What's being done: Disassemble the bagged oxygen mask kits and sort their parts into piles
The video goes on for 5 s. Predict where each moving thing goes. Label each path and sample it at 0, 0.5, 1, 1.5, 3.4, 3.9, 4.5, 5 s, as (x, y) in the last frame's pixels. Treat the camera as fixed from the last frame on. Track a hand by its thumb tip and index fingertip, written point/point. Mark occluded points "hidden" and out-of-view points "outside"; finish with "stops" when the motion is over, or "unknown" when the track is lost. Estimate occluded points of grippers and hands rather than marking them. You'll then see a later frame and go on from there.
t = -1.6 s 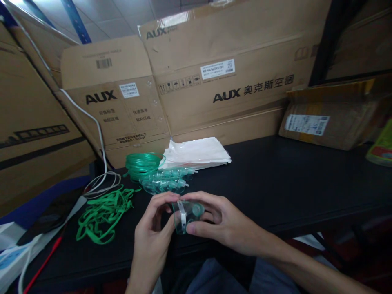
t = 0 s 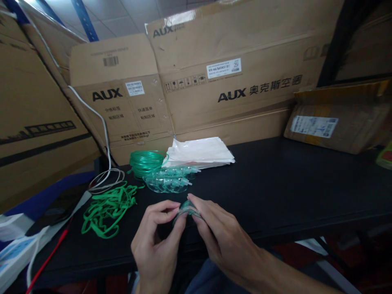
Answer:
clear green oxygen mask: (187, 212) (190, 211) (189, 213) (187, 214) (204, 191) (177, 156) (241, 174) (233, 194)
small clear plastic insert: hidden hidden hidden (181, 215) (152, 215) stops
left hand: (180, 214)/(178, 220) (181, 213)/(179, 226) (182, 212)/(179, 226) (181, 212)/(178, 227) (204, 238)/(210, 250) unknown
right hand: (197, 220)/(185, 199) (200, 218)/(188, 201) (196, 221)/(187, 203) (198, 223)/(188, 201) (205, 188)/(200, 185) (179, 147)/(170, 147) (243, 167)/(237, 166) (231, 183)/(225, 185)

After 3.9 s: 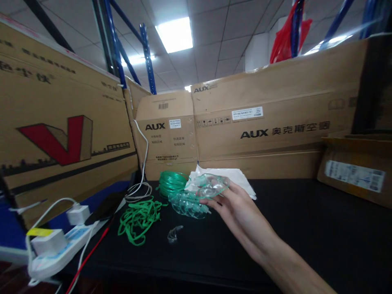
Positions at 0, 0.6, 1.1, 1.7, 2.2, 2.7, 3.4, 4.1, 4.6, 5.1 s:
clear green oxygen mask: (209, 186) (262, 212) (252, 230) (248, 235) (248, 235) (247, 234) (248, 234) (254, 224) (250, 201) (250, 211)
green elastic strap: hidden hidden hidden hidden (159, 199) (154, 197) (164, 187) (198, 157) (217, 236) (216, 239)
right hand: (212, 181)/(204, 178) (263, 206)/(258, 203) (251, 219)/(245, 220) (246, 225)/(242, 227) (245, 225)/(241, 227) (246, 224)/(242, 227) (246, 222)/(241, 228) (255, 211)/(248, 213) (250, 191)/(248, 191) unknown

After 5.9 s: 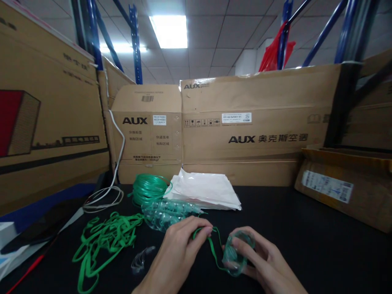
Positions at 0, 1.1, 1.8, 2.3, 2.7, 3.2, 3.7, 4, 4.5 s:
clear green oxygen mask: (237, 253) (225, 256) (223, 257) (221, 253) (224, 257) (221, 253) (223, 253) (220, 253) (220, 256)
green elastic strap: (214, 249) (209, 225) (211, 227) (210, 225) (213, 228) (205, 275) (213, 229) (215, 225) (216, 226)
left hand: (207, 229)/(213, 233) (215, 244)/(220, 248) (215, 251)/(220, 253) (213, 253)/(219, 256) (215, 252)/(221, 248) (212, 244)/(219, 237) (218, 274)/(216, 273) (211, 245)/(214, 246) (212, 248)/(216, 250)
right hand: (232, 237)/(230, 241) (231, 261)/(216, 240) (228, 260)/(215, 243) (228, 257)/(215, 242) (227, 253)/(216, 239) (227, 252)/(217, 239) (227, 251)/(217, 239) (226, 253)/(216, 240) (225, 255)/(213, 240)

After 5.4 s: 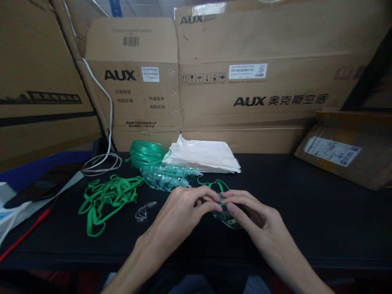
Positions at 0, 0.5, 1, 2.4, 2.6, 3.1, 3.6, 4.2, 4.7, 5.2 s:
clear green oxygen mask: (225, 212) (222, 210) (216, 217) (212, 217) (213, 217) (233, 201) (262, 186) (262, 190) (255, 197) (252, 187)
green elastic strap: (214, 184) (213, 184) (211, 189) (215, 205) (219, 208) (213, 200) (229, 184) (237, 224) (230, 242) (220, 187)
left hand: (219, 205)/(222, 206) (232, 214)/(225, 202) (221, 222)/(217, 212) (211, 215)/(214, 213) (216, 216)/(218, 214) (213, 205)/(212, 192) (215, 206)/(223, 202) (217, 208)/(225, 207) (215, 196)/(216, 190) (208, 147)/(206, 145)
right hand: (227, 205)/(222, 207) (228, 206)/(228, 212) (223, 211)/(221, 218) (227, 205)/(222, 204) (228, 201)/(220, 197) (238, 192)/(233, 179) (273, 177)/(262, 177) (273, 181)/(258, 181) (260, 185)/(244, 181) (258, 185)/(247, 175)

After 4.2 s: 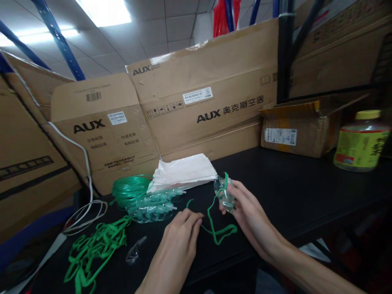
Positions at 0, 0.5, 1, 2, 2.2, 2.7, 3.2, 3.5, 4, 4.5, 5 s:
clear green oxygen mask: (224, 194) (219, 202) (216, 194) (207, 203) (206, 204) (206, 211) (210, 212) (210, 217) (206, 224) (200, 222) (194, 217)
green elastic strap: (216, 230) (214, 249) (191, 203) (202, 215) (202, 216) (202, 221) (208, 223) (208, 228) (201, 229) (198, 216) (196, 211)
left hand: (199, 222)/(208, 218) (198, 211)/(199, 204) (173, 173)/(173, 171) (194, 203)/(197, 205) (193, 204)/(196, 206) (198, 204)/(202, 202) (203, 209)/(208, 201) (206, 213)/(208, 208) (211, 214)/(212, 211) (208, 220)/(210, 213) (200, 214)/(202, 209)
right hand: (227, 184)/(222, 186) (218, 191)/(212, 190) (218, 192)/(213, 184) (206, 214)/(206, 195) (206, 214)/(205, 197) (205, 222)/(205, 204) (220, 207)/(208, 200) (209, 206)/(206, 203) (207, 210)/(208, 211) (206, 215)/(208, 217) (208, 207)/(211, 210)

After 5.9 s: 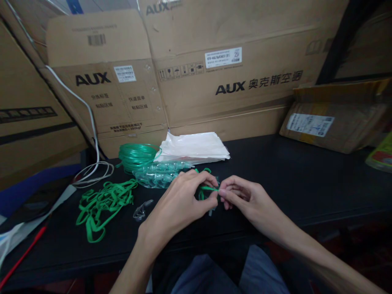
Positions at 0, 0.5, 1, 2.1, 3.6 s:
clear green oxygen mask: (207, 193) (205, 195) (203, 193) (218, 183) (228, 185)
green elastic strap: (208, 189) (211, 187) (215, 182) (216, 187) (214, 189)
left hand: (213, 193)/(217, 188) (212, 191)/(215, 185) (210, 189)/(212, 184) (207, 178)/(214, 178) (213, 188)/(225, 184)
right hand: (215, 190)/(219, 196) (227, 178)/(231, 185) (240, 169)/(242, 174) (226, 182)/(221, 161) (219, 190)/(215, 180)

